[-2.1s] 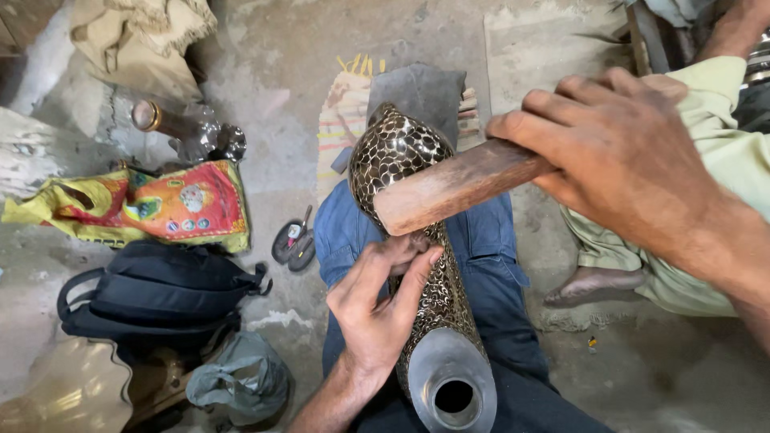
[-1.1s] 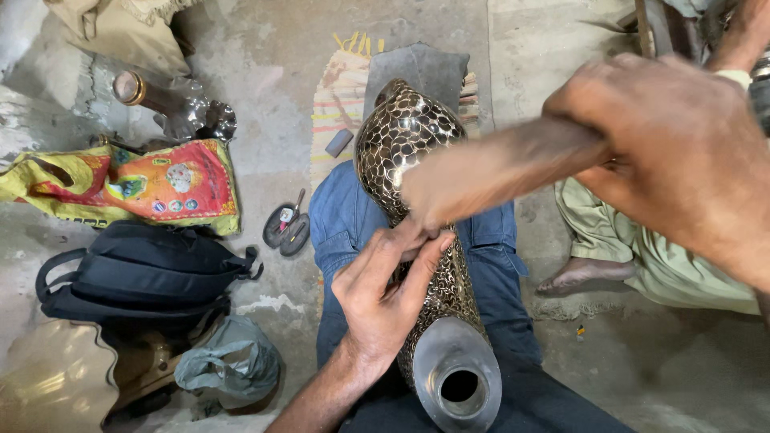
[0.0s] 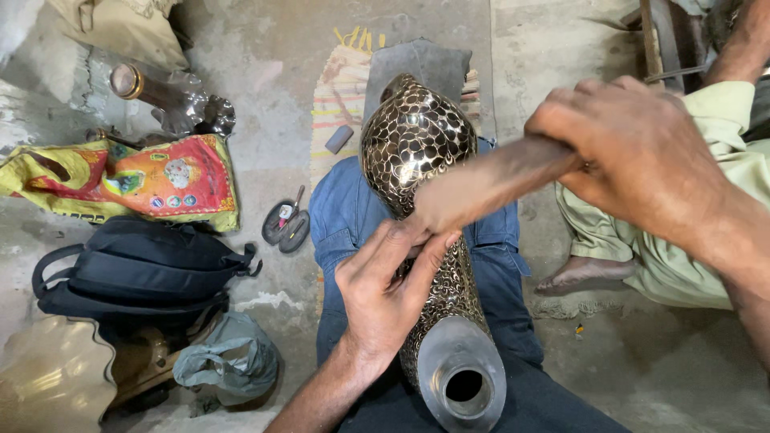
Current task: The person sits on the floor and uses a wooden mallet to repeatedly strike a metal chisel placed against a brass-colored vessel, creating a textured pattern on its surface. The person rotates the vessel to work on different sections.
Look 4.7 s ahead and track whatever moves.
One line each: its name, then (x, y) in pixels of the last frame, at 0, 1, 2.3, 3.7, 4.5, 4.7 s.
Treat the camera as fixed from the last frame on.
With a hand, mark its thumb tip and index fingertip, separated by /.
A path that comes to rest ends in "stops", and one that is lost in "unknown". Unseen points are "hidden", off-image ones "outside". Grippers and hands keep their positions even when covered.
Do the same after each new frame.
wooden mallet stick: (535, 161) (535, 88) (518, 131) (517, 109) (439, 193) (425, 217)
small metal chisel: (426, 238) (434, 219) (419, 210) (393, 225) (311, 255) (246, 306)
left hand: (448, 240)/(430, 213) (444, 242)/(428, 212) (425, 232)/(408, 204) (396, 252)/(384, 217) (326, 274)/(314, 234) (263, 337)/(252, 276)
right hand: (548, 182)/(542, 124) (513, 161)/(516, 116) (516, 154)/(518, 127) (503, 193)/(498, 137) (449, 204)/(456, 173) (445, 236)/(443, 191)

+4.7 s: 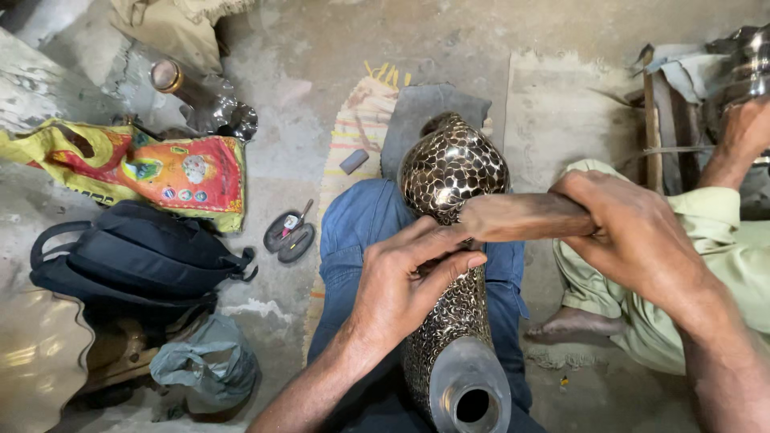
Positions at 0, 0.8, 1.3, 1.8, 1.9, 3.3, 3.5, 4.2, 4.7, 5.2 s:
wooden mallet stick: (544, 216) (562, 225) (570, 209) (700, 97) (580, 154) (597, 183) (587, 181) (592, 189) (592, 199) (604, 168)
small metal chisel: (464, 243) (483, 254) (472, 256) (485, 246) (493, 243) (500, 223) (501, 225) (505, 218) (505, 226) (513, 220)
left hand: (476, 263)/(471, 225) (485, 283)/(485, 242) (474, 278)/(467, 241) (490, 275)/(479, 236) (500, 273)/(488, 237) (500, 250)/(499, 215) (502, 252)/(499, 214) (505, 246)/(503, 210) stops
right hand: (557, 232)/(563, 200) (574, 250)/(588, 219) (580, 241)/(585, 193) (598, 189)/(610, 181) (583, 201)/(599, 202) (602, 202)/(601, 156) (598, 191)/(605, 160) (593, 201)/(600, 176) (609, 212)/(613, 175) (597, 215)/(609, 189)

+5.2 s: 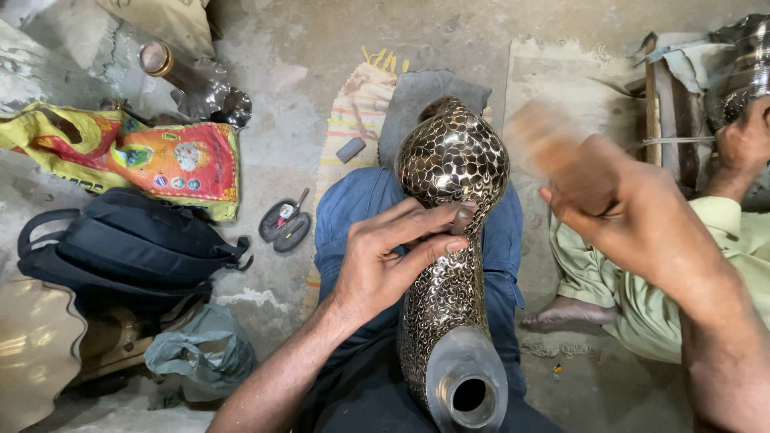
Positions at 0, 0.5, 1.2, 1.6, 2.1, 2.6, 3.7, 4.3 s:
wooden mallet stick: (568, 161) (546, 200) (579, 175) (605, 174) (634, 165) (642, 157) (698, 113) (674, 131)
small metal chisel: (462, 219) (478, 217) (501, 213) (518, 212) (518, 212) (521, 216) (520, 214) (504, 208)
left hand: (454, 248)/(455, 211) (457, 247)/(456, 212) (491, 236)/(488, 202) (509, 240)/(505, 202) (511, 240)/(513, 201) (513, 244)/(515, 206) (509, 242)/(512, 203) (493, 234)/(497, 197)
right hand: (560, 211)/(573, 184) (567, 213)/(572, 176) (588, 190)/(588, 148) (610, 186)/(626, 150) (630, 189)/(646, 157) (628, 206)/(644, 172) (611, 188)/(627, 161) (621, 162)/(649, 153)

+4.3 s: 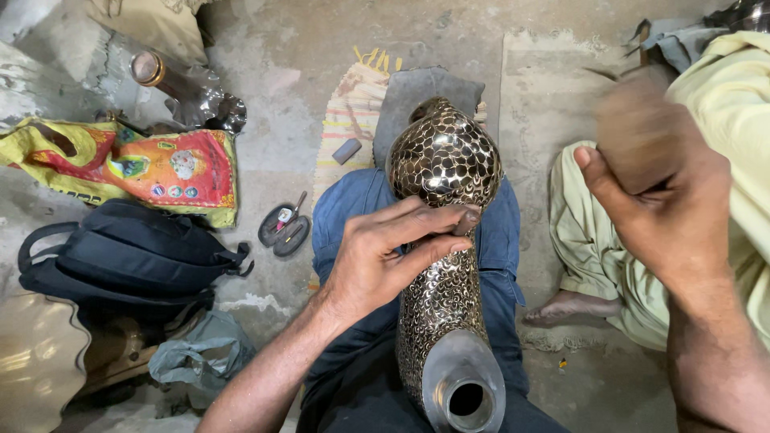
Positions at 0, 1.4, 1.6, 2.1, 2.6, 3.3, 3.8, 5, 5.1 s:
wooden mallet stick: (640, 135) (727, 181) outside (759, 165) (656, 217) (714, 206) (639, 228) (671, 221) (712, 187)
small metal chisel: (467, 221) (628, 237) (617, 237) (607, 235) (587, 246) (653, 231) (639, 235) stops
left hand: (457, 248)/(459, 210) (617, 259)/(627, 220) (609, 260)/(615, 219) (599, 257)/(607, 216) (585, 258)/(587, 227) (647, 257)/(646, 221) (639, 257)/(640, 217) (628, 258)/(629, 218) (630, 260)/(633, 220)
right hand: (589, 167)/(617, 157) (729, 195)/(754, 158) (728, 191)/(749, 167) (696, 213)/(726, 177) (679, 228)/(705, 195) (682, 218)/(707, 199) (653, 240)/(663, 230) (659, 235)/(675, 216) (657, 233)/(669, 223)

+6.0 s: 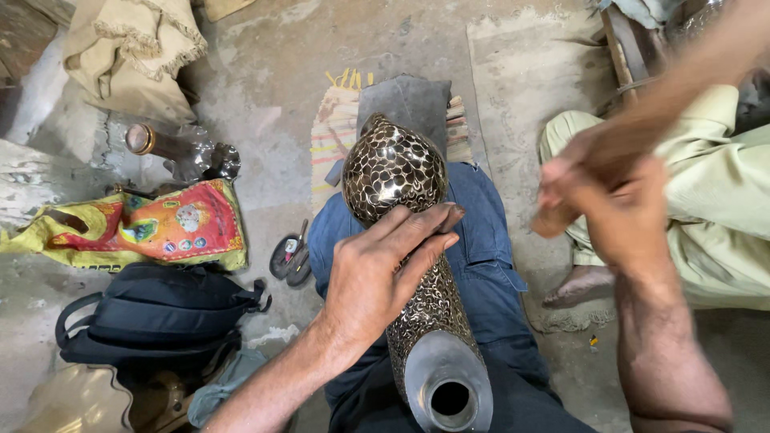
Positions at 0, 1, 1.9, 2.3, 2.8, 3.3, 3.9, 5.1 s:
wooden mallet stick: (638, 126) (495, 204) (518, 136) (483, 185) (475, 189) (447, 175) (437, 186) (421, 208)
small metal chisel: (451, 219) (423, 223) (374, 231) (374, 232) (373, 234) (347, 241) hidden hidden
left hand: (450, 245)/(444, 205) (419, 241)/(416, 208) (382, 251)/(364, 222) (383, 251)/(369, 222) (376, 256)/(363, 225) (355, 253)/(332, 227) (341, 260)/(319, 237) (326, 272)/(302, 245)
right hand: (540, 186)/(555, 171) (511, 224)/(516, 187) (483, 179)/(490, 135) (509, 193)/(501, 145) (498, 206)/(501, 172) (467, 178)/(450, 138) (464, 198)/(451, 148) (451, 214)/(436, 183)

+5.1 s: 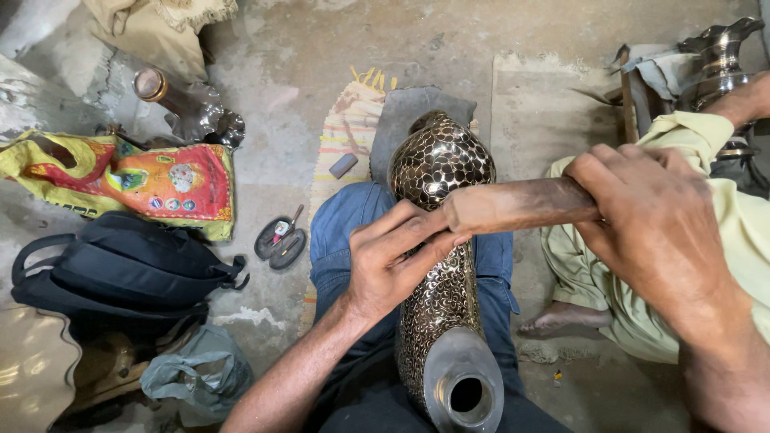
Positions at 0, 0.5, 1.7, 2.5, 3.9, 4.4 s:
wooden mallet stick: (553, 201) (551, 212) (541, 163) (562, 172) (540, 165) (579, 137)
small metal chisel: hidden (430, 212) (413, 216) (427, 208) (446, 205) (446, 205)
black and brass patterned vessel: (444, 268) (439, 261) (457, 260) stops
left hand: (460, 241)/(451, 210) (434, 236)/(427, 209) (424, 225)/(412, 192) (435, 222)/(427, 184) (440, 231)/(440, 197) (441, 230)/(443, 195)
right hand: (581, 211)/(585, 179) (570, 232)/(582, 199) (552, 165)/(557, 139) (564, 190)/(583, 149) (558, 189)/(564, 154) (552, 198)/(568, 164)

